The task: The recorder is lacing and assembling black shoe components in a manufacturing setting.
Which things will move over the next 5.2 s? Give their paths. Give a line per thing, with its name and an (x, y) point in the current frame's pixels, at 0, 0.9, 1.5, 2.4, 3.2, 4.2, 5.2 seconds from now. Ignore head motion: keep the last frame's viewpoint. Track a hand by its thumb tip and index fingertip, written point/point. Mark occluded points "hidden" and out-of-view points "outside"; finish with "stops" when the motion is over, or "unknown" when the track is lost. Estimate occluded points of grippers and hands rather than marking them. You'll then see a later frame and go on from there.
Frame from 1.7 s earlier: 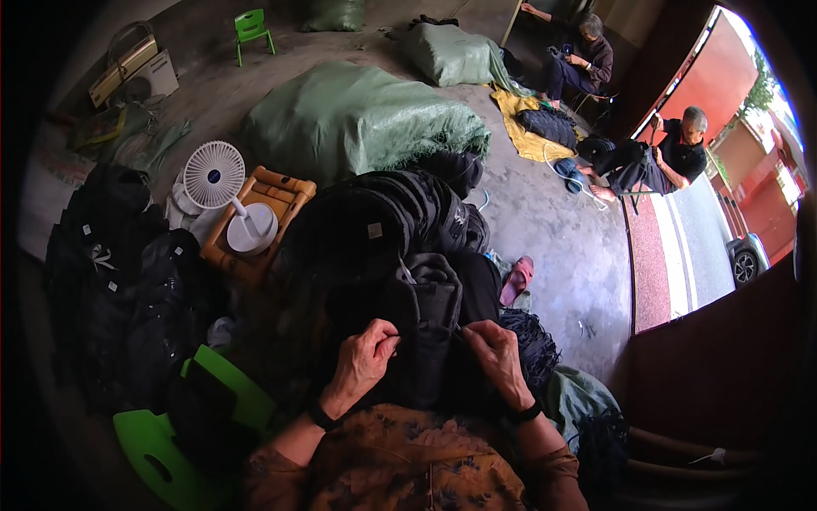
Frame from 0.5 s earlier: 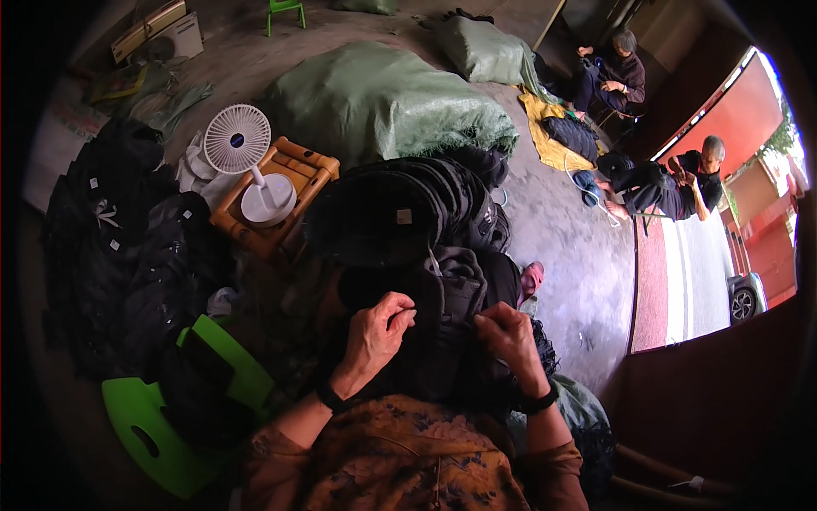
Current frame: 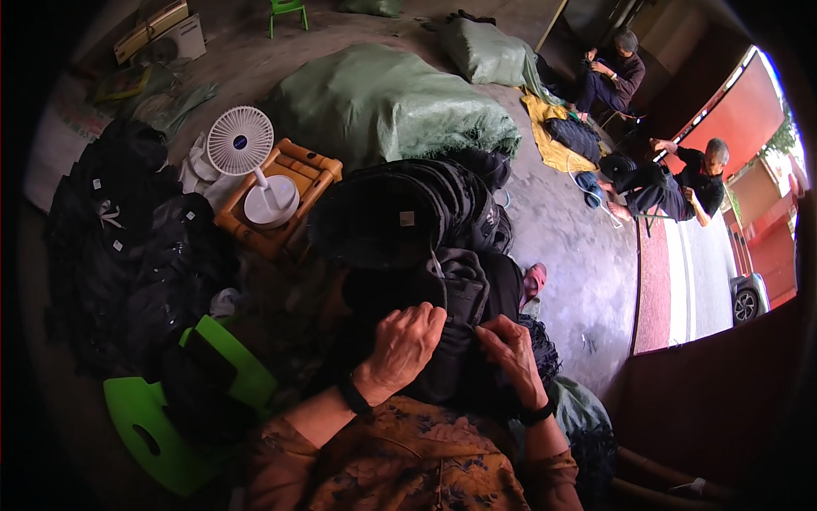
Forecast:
black shoelace: (460, 327) (458, 320) (492, 306) (563, 314) (434, 315) (634, 318) (431, 321)
left hand: (431, 319)/(431, 322) (420, 316)/(427, 316) (460, 326)/(467, 321) (439, 315)/(458, 296) (421, 319)/(428, 303) (518, 337)/(541, 300) (172, 241)/(178, 232)
right hand: (481, 330)/(480, 336) (477, 337)/(480, 330) (514, 283)/(502, 289) (692, 302)/(687, 293) (443, 320)/(444, 318) unknown

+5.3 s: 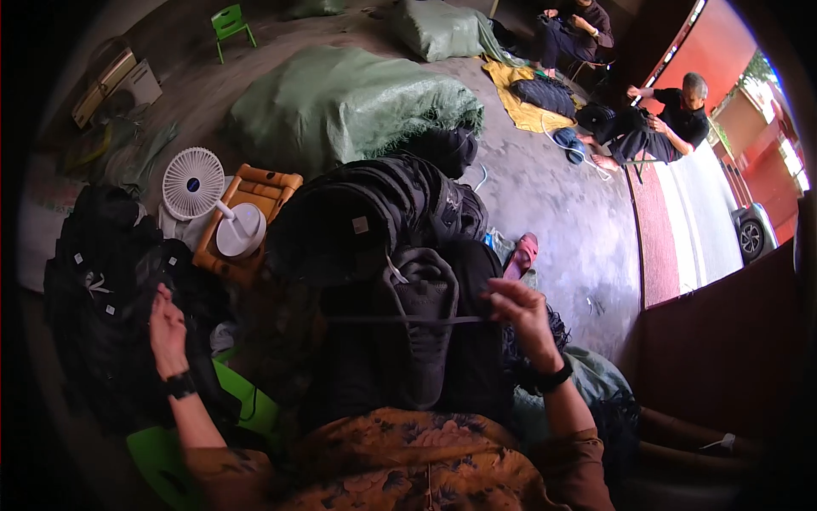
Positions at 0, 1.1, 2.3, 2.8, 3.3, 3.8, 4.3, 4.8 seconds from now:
black shoelace: (408, 319) (418, 328) (430, 319) (473, 312) (541, 265) (418, 307) (580, 258) (578, 250)
left hand: (158, 294)/(161, 284) (374, 330)/(373, 324) (394, 317)/(398, 312) (416, 321)/(406, 310) (417, 316)/(397, 309) (415, 280)/(415, 292) (413, 296)/(418, 286) (410, 320)/(414, 311)
right hand: (494, 295)/(489, 283) (459, 314)/(465, 312) (461, 307)/(460, 289) (473, 255)/(463, 261) (665, 186)/(661, 195) (425, 301)/(417, 304) (748, 181)/(739, 166) (725, 150)/(709, 131)

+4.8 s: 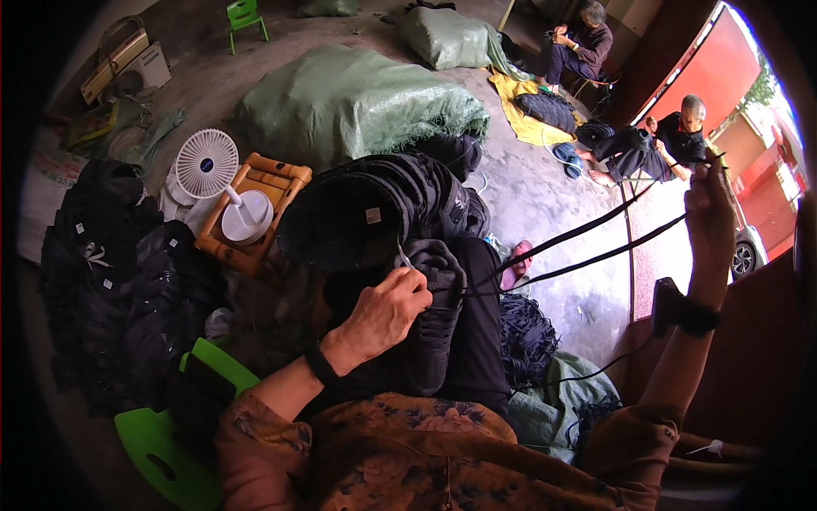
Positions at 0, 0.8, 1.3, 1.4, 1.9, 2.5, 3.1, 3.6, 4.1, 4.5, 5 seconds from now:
black shoelace: (574, 253) (567, 234) (432, 293) (439, 295) (398, 292) (411, 301) (423, 306) (430, 312) (431, 312) (433, 310) (432, 302)
left hand: (417, 310)/(421, 301) (417, 284)/(431, 265) (334, 225)/(348, 228) (304, 216)/(318, 216) (145, 224)/(155, 213) (151, 294)/(150, 275) (382, 296)/(384, 290) (397, 299)/(391, 296) (403, 297)/(400, 297) (410, 297)/(408, 300) (410, 301)/(403, 294)
right hand: (711, 165)/(697, 149) (752, 129)/(737, 105) (681, 236)/(676, 222) (660, 268)/(656, 260) (476, 290)/(474, 292) (465, 301)/(464, 305) (459, 296)/(464, 299) (463, 296)/(464, 303) (464, 296)/(465, 304) (461, 296)/(463, 305) (465, 299)/(462, 277)

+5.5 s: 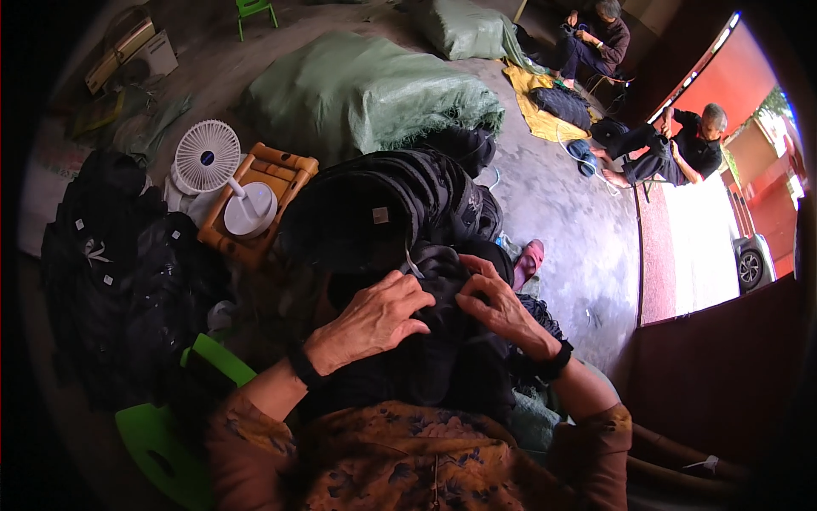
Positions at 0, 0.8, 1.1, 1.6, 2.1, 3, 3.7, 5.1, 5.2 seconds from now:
black shoe upper: (437, 319) (431, 300) (436, 302) (432, 324) (423, 325) (436, 324) (405, 323) hidden hidden
black shoelace: (447, 316) (544, 273) (523, 282) (470, 280) (430, 296) (451, 294) (430, 283) hidden hidden
black shoe upper: (347, 224) (347, 224) (347, 224) (347, 224) (347, 224) (347, 224) (361, 211) (430, 319) (430, 318)
left hand: (418, 327)/(431, 302) (473, 351)/(494, 339) (465, 373)/(492, 362) (416, 303)/(432, 279) (402, 312)/(406, 295) (323, 224)/(297, 189) (375, 184)/(379, 161) (309, 212)/(318, 183) (308, 216)/(313, 180)
right hand: (459, 306)/(460, 301) (681, 179)/(664, 173) (637, 193)/(621, 193) (496, 269)/(493, 258) (433, 304)/(427, 297) (469, 382)/(463, 370) (394, 408)/(390, 394) (437, 270)/(441, 250) (441, 268)/(440, 250)

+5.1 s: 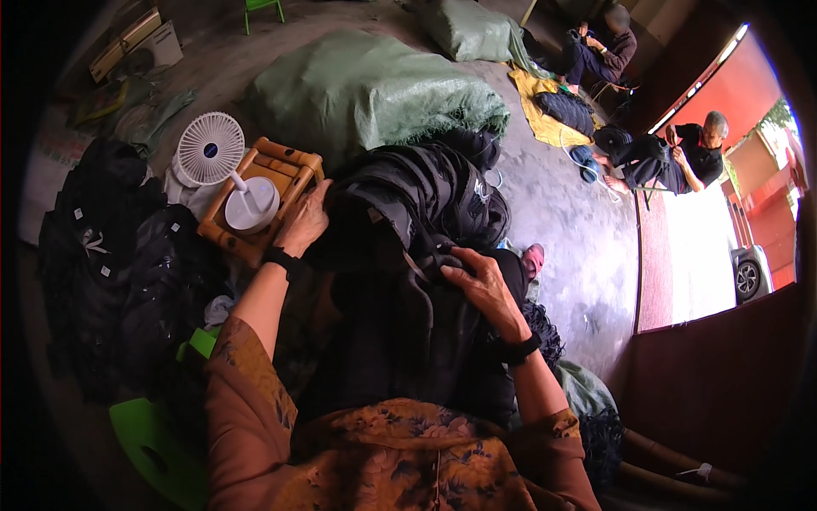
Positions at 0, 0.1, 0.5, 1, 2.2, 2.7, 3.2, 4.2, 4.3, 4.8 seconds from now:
black shoe upper: (434, 319) (434, 319) (428, 325) (438, 328) (428, 325) (411, 326) (422, 326) (437, 328) stops
black shoelace: hidden hidden hidden hidden hidden (482, 368) (527, 366) (409, 329) (412, 347) (457, 383)
left hand: (315, 208)/(326, 179) (315, 211)/(322, 175) (426, 314)/(433, 284) (426, 309)/(428, 281) (389, 308)/(397, 278) (368, 292)/(376, 272) (378, 300)/(386, 283) (126, 268)/(128, 256) (124, 272)/(126, 263) (201, 281)/(211, 269)
right hand: (443, 270)/(448, 252) (447, 269)/(446, 251) (440, 304)/(457, 260) (471, 314)/(476, 300) (532, 341)/(525, 339) (478, 374)/(481, 373) (537, 362)/(537, 359) (649, 338)/(650, 325) (665, 346)/(664, 338) (657, 339)/(658, 331)

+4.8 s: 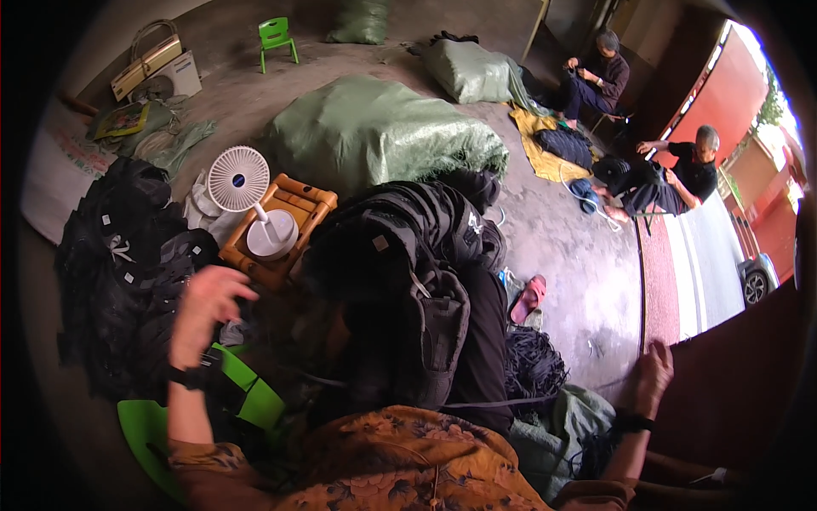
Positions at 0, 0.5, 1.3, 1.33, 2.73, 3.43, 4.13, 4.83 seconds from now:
black shoelace: (460, 405) (448, 376) (464, 427) (461, 429) (435, 375) (436, 373) (437, 373) (430, 372)
left hand: (224, 293)/(233, 285) (397, 371)/(408, 370) (235, 355)/(249, 351) (238, 359)/(252, 359) (423, 380)/(422, 371) (426, 378)/(426, 368) (426, 380)/(427, 369) (424, 377)/(421, 365)
right hand: (653, 347)/(653, 340) (487, 364)/(473, 367) (648, 393)/(641, 393) (645, 388)/(637, 387) (449, 378)/(456, 376) (451, 370)/(457, 372) (447, 371)/(455, 372) (435, 371)/(443, 371)

